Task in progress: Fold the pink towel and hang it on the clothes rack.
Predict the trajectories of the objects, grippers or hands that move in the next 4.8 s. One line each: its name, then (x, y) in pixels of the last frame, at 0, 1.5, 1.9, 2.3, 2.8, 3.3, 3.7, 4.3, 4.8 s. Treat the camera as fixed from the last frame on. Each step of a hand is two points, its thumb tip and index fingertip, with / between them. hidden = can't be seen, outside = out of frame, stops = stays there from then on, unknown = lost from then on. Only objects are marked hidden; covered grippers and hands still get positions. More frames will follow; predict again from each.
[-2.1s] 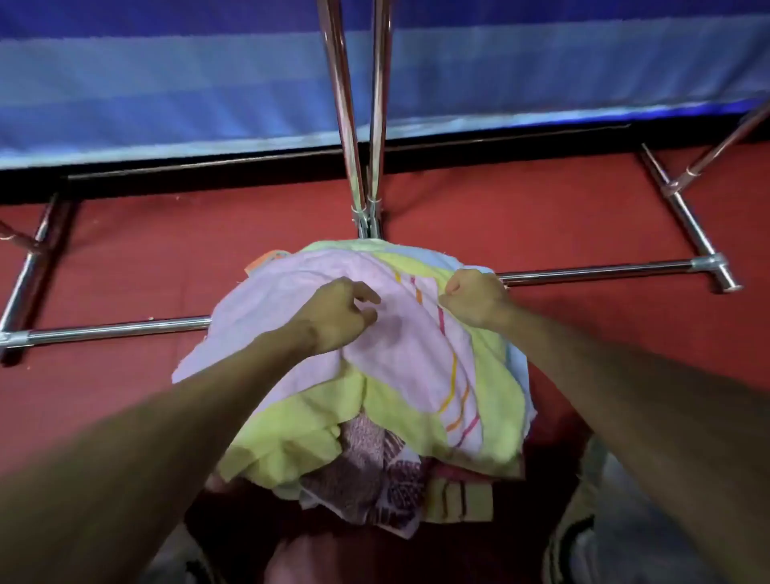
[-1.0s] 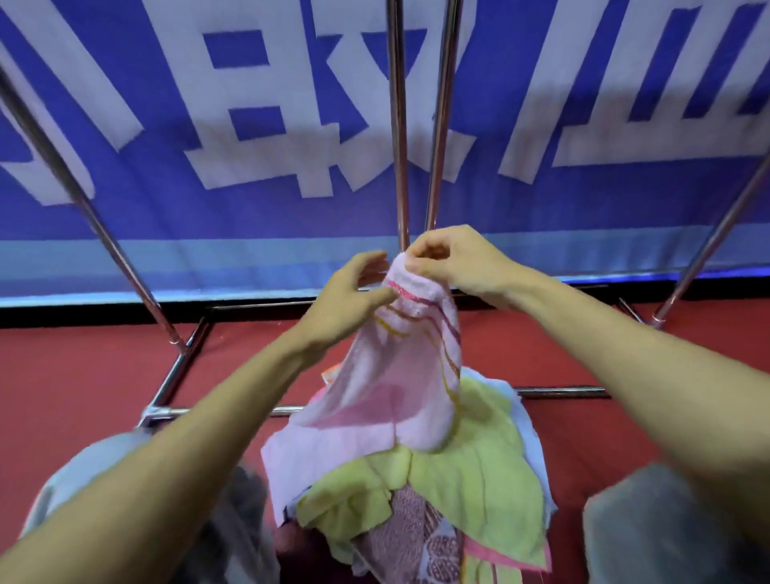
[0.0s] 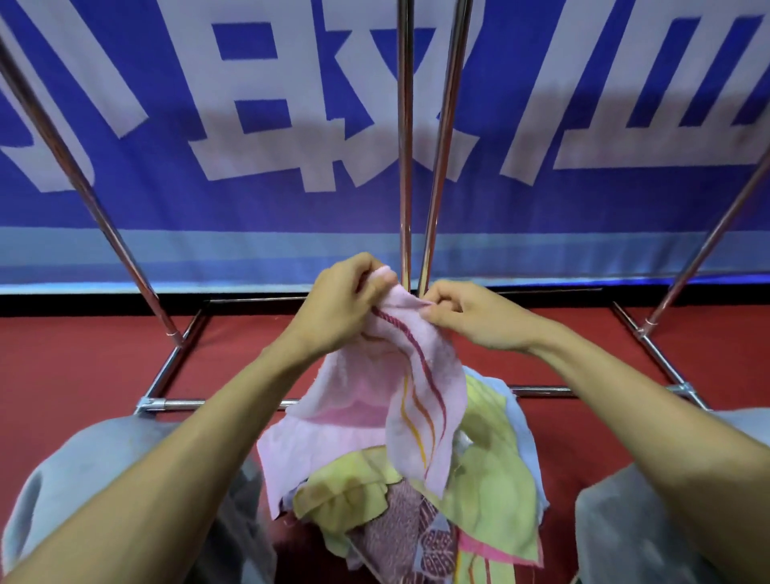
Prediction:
pink striped towel: (379, 385) (371, 374) (369, 401) (380, 406) (387, 378) (360, 370) (365, 369) (364, 354) (358, 149)
left hand: (390, 270)/(386, 287) (385, 273)/(388, 271) (423, 285)/(420, 283) (446, 312)/(444, 290) (407, 271)/(416, 283) (385, 278)/(393, 255) (366, 253)/(378, 251) (339, 227)/(347, 233) outside
right hand: (418, 313)/(429, 318) (456, 294)/(450, 282) (434, 299)/(438, 292) (444, 292)/(447, 291) (439, 295)/(459, 289) (397, 315)/(426, 322) (428, 323)/(450, 316) (467, 219)/(460, 220) outside

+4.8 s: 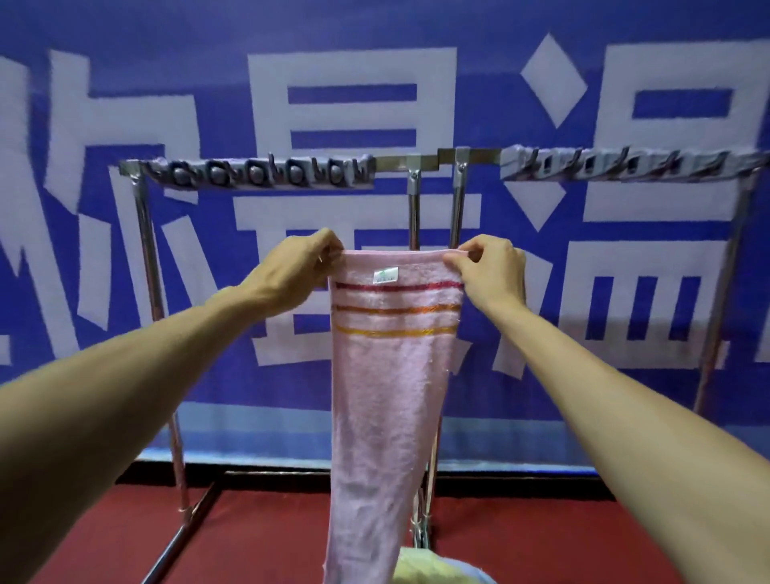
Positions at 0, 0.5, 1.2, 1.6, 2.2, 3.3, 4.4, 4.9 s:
pink striped towel: (385, 409) (439, 356) (410, 446) (417, 565) outside outside (441, 370) (439, 372)
left hand: (336, 257)/(335, 253) (350, 168)/(351, 164) (364, 297)/(369, 301) (371, 449)/(372, 449) (424, 483)/(417, 476) (426, 500)/(430, 471) (403, 173)/(413, 169) (425, 177)/(432, 183)
right hand: (449, 248)/(453, 252) (494, 157)/(486, 161) (465, 299)/(464, 300) (446, 441)/(449, 443) (431, 482)/(421, 483) (443, 473)/(438, 475) (452, 181)/(446, 164) (469, 182)/(462, 192)

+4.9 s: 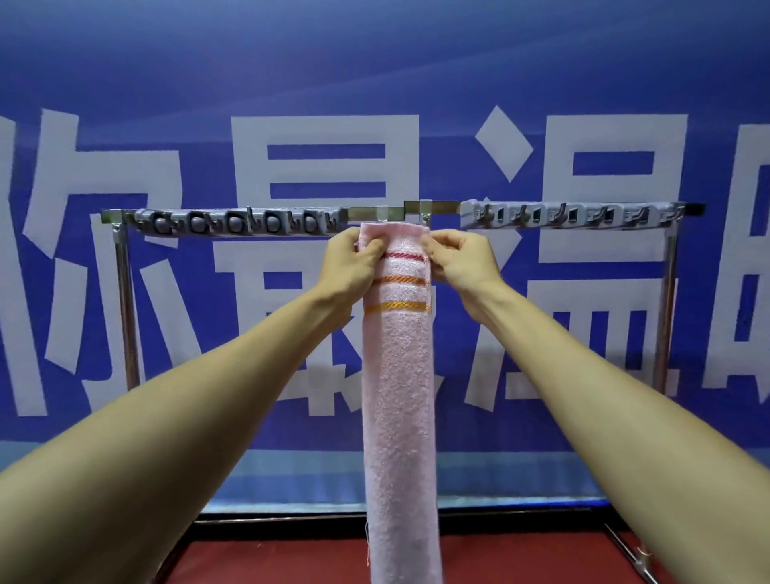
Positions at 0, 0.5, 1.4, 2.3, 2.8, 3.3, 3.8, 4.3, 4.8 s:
pink striped towel: (399, 409) (366, 415) (337, 416) (327, 375) (294, 310) (178, 329) (116, 293) (133, 301) (130, 297)
left hand: (382, 235)/(389, 239) (328, 257)/(328, 259) (302, 371)/(323, 408) (362, 277)/(361, 289) (291, 262)/(296, 288) (162, 261)/(179, 269) (94, 209)/(111, 217) (118, 243)/(118, 246) (73, 249)/(92, 244)
right hand: (421, 238)/(416, 245) (376, 343)/(372, 370) (343, 323)/(347, 306) (356, 288)/(348, 307) (328, 249)/(317, 260) (217, 233)/(206, 230) (143, 225)/(138, 229) (142, 239)/(157, 254) (176, 268)/(167, 267)

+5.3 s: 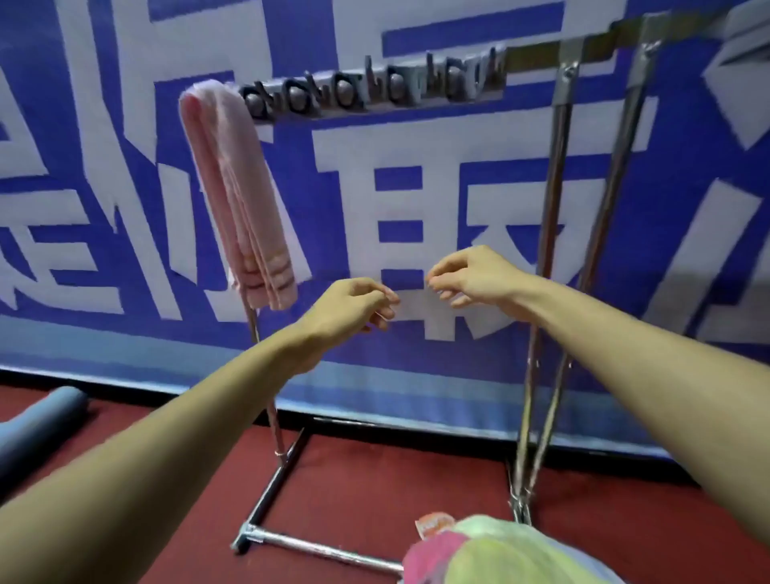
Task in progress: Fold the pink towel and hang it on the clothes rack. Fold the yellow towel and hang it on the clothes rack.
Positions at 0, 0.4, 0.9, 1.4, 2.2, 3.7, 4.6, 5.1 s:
yellow towel: (511, 562) (511, 562) (511, 562) outside outside outside outside outside
left hand: (385, 301)/(400, 305) (557, 525)/(567, 536) outside outside (550, 509)/(553, 520) (533, 472)/(535, 474) (553, 491)/(565, 490) (543, 522)/(561, 498)
right hand: (433, 286)/(426, 285) (601, 491)/(595, 493) outside outside (579, 496)/(568, 485) (563, 501)/(549, 491) (570, 485)/(563, 493) (558, 474)/(554, 537)

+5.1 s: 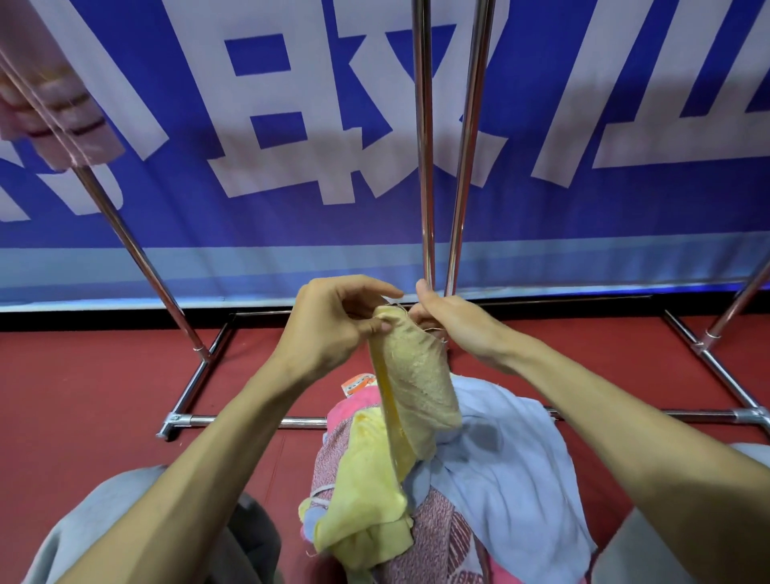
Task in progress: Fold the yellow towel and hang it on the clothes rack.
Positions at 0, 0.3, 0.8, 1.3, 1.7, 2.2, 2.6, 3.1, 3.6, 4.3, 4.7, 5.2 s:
yellow towel: (391, 434) (381, 429) (384, 417) (376, 371) (384, 280) (388, 94) (391, 251) (423, 393) (424, 408) (421, 417) (414, 417) (408, 314)
left hand: (390, 327)/(402, 298) (369, 299)/(379, 291) (341, 278)/(360, 271) (323, 217)/(327, 204) outside outside outside (348, 256)/(354, 261) (402, 289)/(413, 295) (376, 330)/(396, 277) (412, 314)/(398, 257) (394, 124)/(401, 127)
right hand: (410, 282)/(402, 339) (403, 340)/(420, 341) (423, 322)/(427, 325) (425, 242)/(435, 239) outside outside outside (467, 238)/(464, 241) (447, 276)/(439, 274) (420, 286)/(414, 284) (435, 275)/(420, 273) (449, 96)/(432, 92)

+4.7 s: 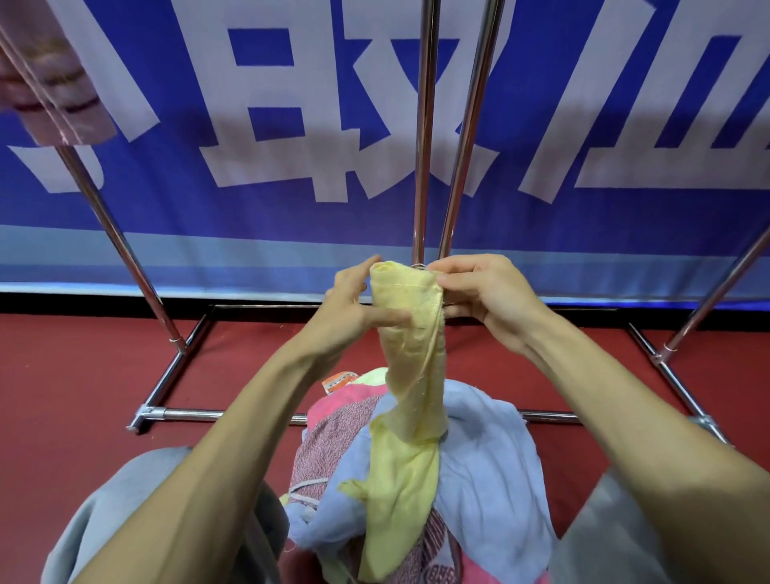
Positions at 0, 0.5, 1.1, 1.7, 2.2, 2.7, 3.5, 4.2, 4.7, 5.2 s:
yellow towel: (407, 415) (411, 318) (487, 9) (490, 127) (411, 185) (401, 192) (407, 169) (279, 30) outside outside
left hand: (410, 317)/(397, 262) (412, 140)/(417, 143) unknown
right hand: (433, 281)/(419, 278) (461, 117)/(445, 112) unknown

